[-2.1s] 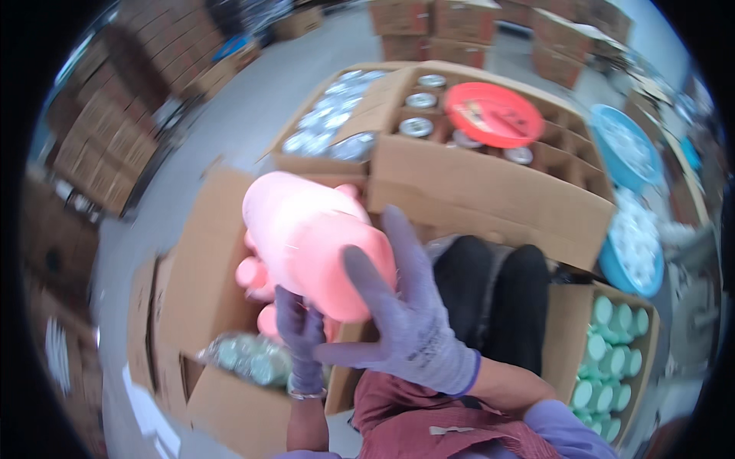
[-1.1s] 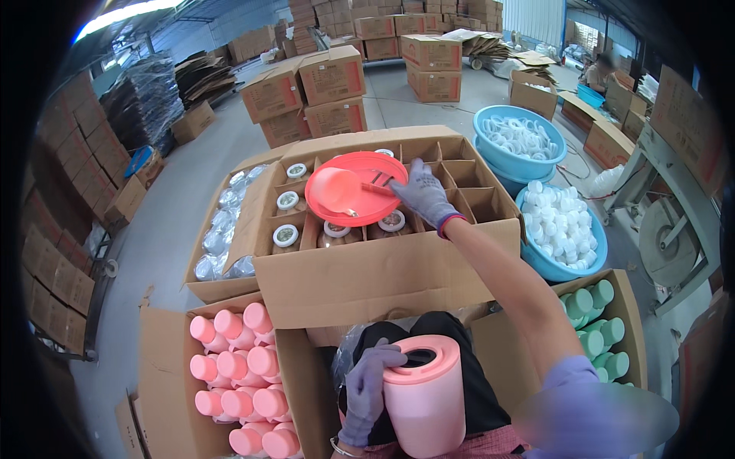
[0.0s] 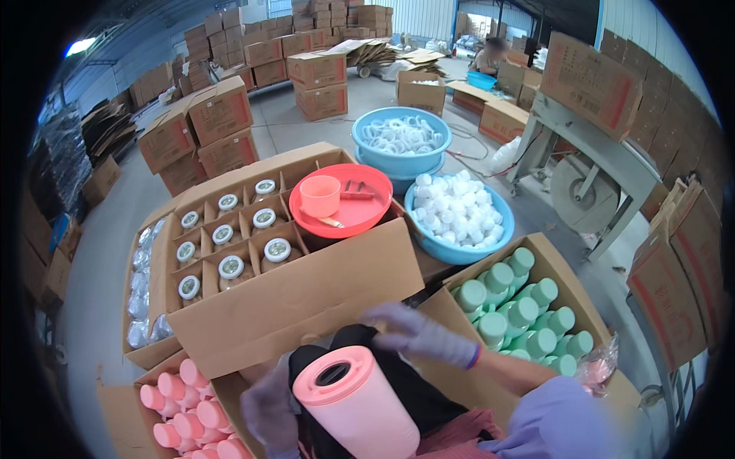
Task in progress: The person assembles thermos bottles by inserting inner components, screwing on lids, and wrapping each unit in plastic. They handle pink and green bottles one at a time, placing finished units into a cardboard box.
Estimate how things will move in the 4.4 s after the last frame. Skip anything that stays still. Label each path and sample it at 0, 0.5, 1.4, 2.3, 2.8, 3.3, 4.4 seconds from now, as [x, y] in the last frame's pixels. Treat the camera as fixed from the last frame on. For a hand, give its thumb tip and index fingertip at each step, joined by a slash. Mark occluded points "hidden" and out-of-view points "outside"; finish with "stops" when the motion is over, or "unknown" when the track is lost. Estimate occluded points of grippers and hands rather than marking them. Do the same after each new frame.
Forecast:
pink thermos body: [362, 413] [365, 407] [359, 405] [371, 416] [370, 421] [373, 426] [419, 444]
pink thermos base with black center: [333, 374] [336, 366] [244, 313] [282, 375] [327, 369] [347, 376] [456, 418]
silver glass liner: [277, 254] [277, 254] [281, 251] [342, 360] [352, 381] hidden hidden
left hand: [268, 397]/[288, 378] [278, 393]/[280, 359] [223, 332]/[228, 311] [323, 386]/[298, 357] [312, 385]/[308, 362] [335, 396]/[341, 373] [392, 432]/[400, 425]
right hand: [373, 356]/[358, 334] [379, 346]/[362, 325] [284, 257]/[280, 227] [347, 357]/[331, 313] [353, 340]/[349, 337] [372, 349]/[350, 358] [440, 418]/[400, 402]

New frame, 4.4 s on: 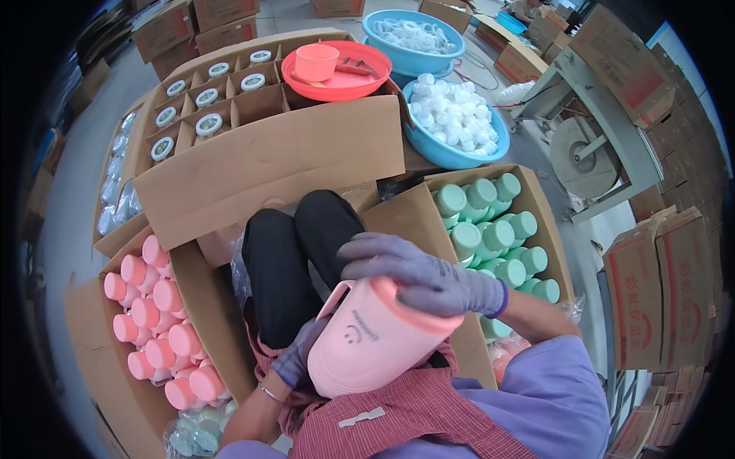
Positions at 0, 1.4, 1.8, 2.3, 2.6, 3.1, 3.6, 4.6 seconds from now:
pink thermos body: [370, 342] [388, 265] [356, 317] [253, 281] [249, 242] [257, 226] [219, 196] [332, 315]
pink cup cap: [316, 62] [316, 62] [316, 62] [316, 62] [316, 62] [316, 62] [321, 58] [321, 239]
pink thermos base with black center: [416, 306] [441, 226] [371, 264] hidden hidden hidden hidden hidden
white stopper: hidden hidden hidden hidden [465, 136] [342, 188] [277, 142] hidden
left hand: [343, 327]/[352, 321] [330, 281]/[340, 265] [309, 297]/[319, 268] [216, 314]/[221, 317] [228, 297]/[227, 301] [245, 283]/[243, 289] [223, 263]/[225, 254] [288, 346]/[300, 326]
right hand: [398, 304]/[356, 274] [417, 191]/[399, 195] [380, 268]/[374, 256] [446, 131]/[463, 124] [449, 135]/[463, 129] [340, 203]/[336, 175] [319, 71]/[336, 53] [313, 215]/[299, 212]

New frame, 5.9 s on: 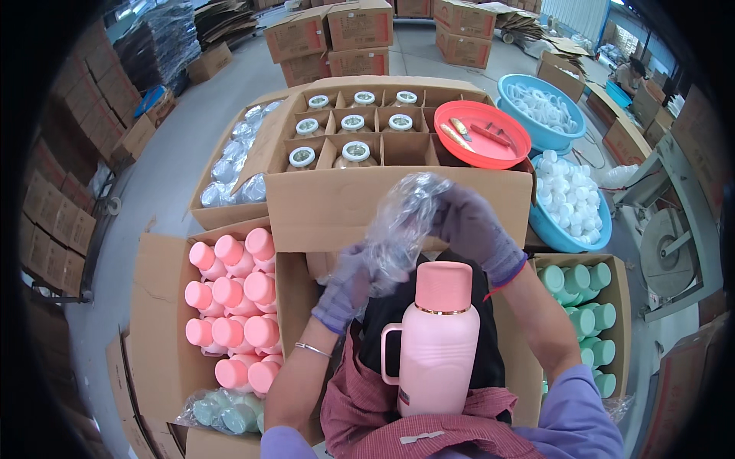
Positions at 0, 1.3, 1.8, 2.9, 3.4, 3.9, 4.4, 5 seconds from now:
pink thermos body: [436, 358] [436, 376] [462, 348] [550, 442] [550, 442] hidden hidden hidden
pink cup cap: [443, 287] [423, 290] [455, 227] [549, 443] [549, 443] hidden hidden hidden
clear plastic bag: [396, 233] [434, 357] [440, 330] [550, 442] [550, 442] hidden hidden hidden
green thermos body: [549, 403] [549, 403] [537, 401] [611, 294] [413, 288] [422, 351] [429, 343] [429, 330]
green cup cap: [553, 403] [553, 403] [545, 404] [669, 342] [514, 228] [497, 141] stops
green thermos base with black center: hidden hidden hidden hidden [391, 203] [422, 299] [427, 305] [419, 279]
left hand: [371, 250]/[383, 239] [367, 341]/[371, 319] [388, 319]/[395, 307] [516, 279]/[538, 284] [385, 204]/[402, 211] [401, 273]/[424, 273] [348, 284]/[379, 271] [375, 275]/[393, 254]
right hand: [439, 190]/[416, 189] [473, 449]/[474, 440] [535, 411]/[559, 391] [651, 361]/[699, 316] [504, 256]/[505, 180] [428, 307]/[427, 264] [463, 304]/[462, 248] [467, 301]/[466, 255]

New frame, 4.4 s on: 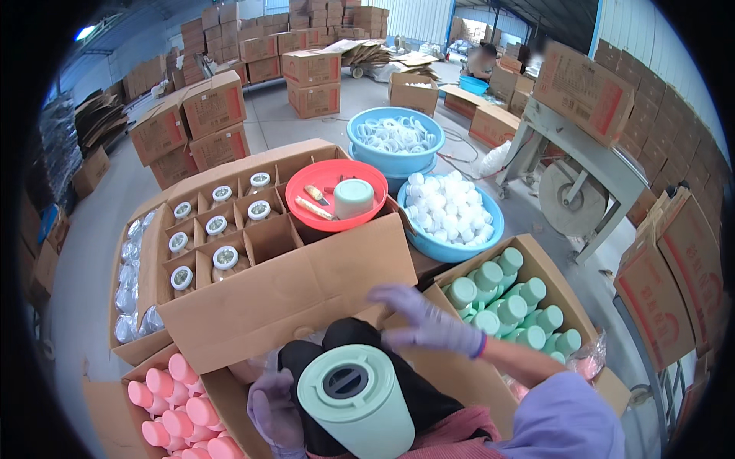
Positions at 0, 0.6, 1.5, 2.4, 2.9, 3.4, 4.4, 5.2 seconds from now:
green thermos body: [365, 413] [361, 401] [357, 406] [345, 370] [346, 379] [348, 387] [355, 412] [368, 416]
green thermos base with black center: [346, 382] [328, 361] [333, 367] [339, 360] [333, 371] [193, 337] [235, 349] [280, 331]
silver glass liner: [227, 262] [227, 262] [227, 262] [227, 262] [227, 262] [227, 262] [294, 330] [346, 380]
left hand: [268, 392]/[290, 368] [287, 374]/[296, 347] [319, 393]/[307, 348] [371, 396]/[342, 364] [319, 402]/[296, 349] [205, 353]/[183, 346] [306, 348]/[273, 316] [257, 352]/[265, 325]
right hand: [376, 369]/[353, 319] [382, 362]/[363, 320] [363, 355]/[340, 331] [345, 325]/[328, 343] [367, 355]/[335, 337] [257, 316]/[257, 298] [342, 333]/[323, 295] [316, 354]/[293, 323]

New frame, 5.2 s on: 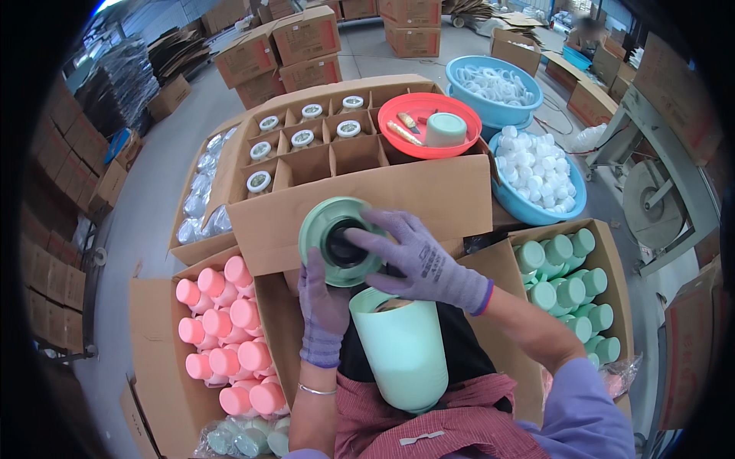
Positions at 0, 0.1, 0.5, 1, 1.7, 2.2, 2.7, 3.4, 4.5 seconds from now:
green thermos body: [402, 350] [402, 350] [402, 350] [405, 352] [462, 370] [469, 342] [454, 320] [442, 302] [419, 375]
green thermos base with black center: [342, 241] [351, 226] [375, 282] [387, 300] [513, 330] [519, 303] [509, 301] [484, 278] [427, 352]
left hand: [313, 257]/[329, 234] [338, 256]/[347, 222] [361, 289]/[361, 265] [368, 309]/[374, 289] [421, 358]/[423, 344] [412, 332]/[424, 326] [394, 305]/[405, 292] [382, 288]/[390, 278] [390, 401]/[384, 365]
right hand: [372, 271]/[357, 233] [366, 259]/[352, 213] [411, 247]/[404, 239] [388, 280]/[366, 277] [504, 315]/[484, 296] [508, 292]/[485, 280] [500, 261]/[474, 256] [480, 228]/[461, 232] [435, 347]/[437, 328]

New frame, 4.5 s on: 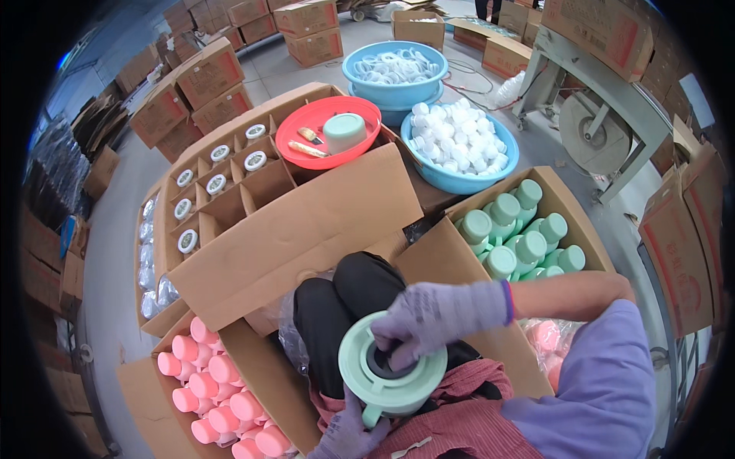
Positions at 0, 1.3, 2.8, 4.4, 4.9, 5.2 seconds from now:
green thermos body: [390, 384] [286, 324] [261, 290] [377, 351] [379, 366] [379, 366]
green cup cap: [345, 132] [345, 132] [347, 126] [348, 283] [337, 303] [337, 303]
white stopper: hidden [339, 278] [304, 227] hidden hidden hidden
clear plastic bag: hidden hidden hidden hidden [302, 319] [282, 332]
left hand: [376, 414]/[358, 381] [296, 372]/[299, 381] [272, 346]/[277, 344] [349, 385]/[364, 371] [293, 319]/[266, 306] [255, 331]/[262, 324]
right hand: [391, 357]/[390, 337] [342, 303]/[322, 246] [339, 131]/[342, 98] [332, 246]/[320, 256] [308, 412]/[278, 400] [315, 420]/[284, 403]

